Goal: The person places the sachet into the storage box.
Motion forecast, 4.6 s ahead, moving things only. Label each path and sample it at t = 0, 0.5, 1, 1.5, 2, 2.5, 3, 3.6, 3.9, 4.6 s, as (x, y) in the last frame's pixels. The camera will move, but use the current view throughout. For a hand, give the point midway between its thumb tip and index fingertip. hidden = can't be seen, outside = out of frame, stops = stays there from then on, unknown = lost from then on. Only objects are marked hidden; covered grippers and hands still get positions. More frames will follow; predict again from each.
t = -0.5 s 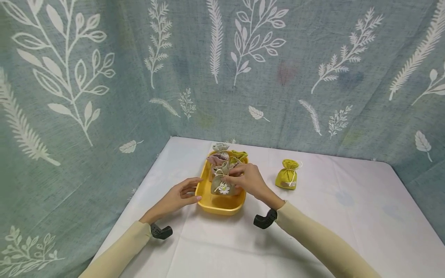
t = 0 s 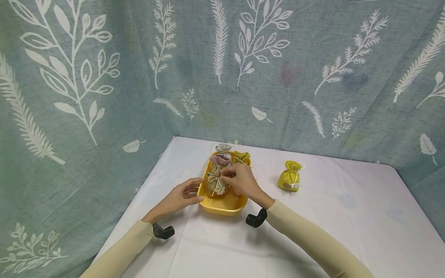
yellow drawstring sachet: (290, 177) (290, 177) (290, 177) (290, 177) (290, 177) (291, 177) (291, 177) (289, 178) (286, 178) (272, 180)
right hand: (212, 176) (236, 168) (264, 175) (285, 179) (289, 174) (286, 173) (286, 179) (283, 178) (278, 178) (265, 179)

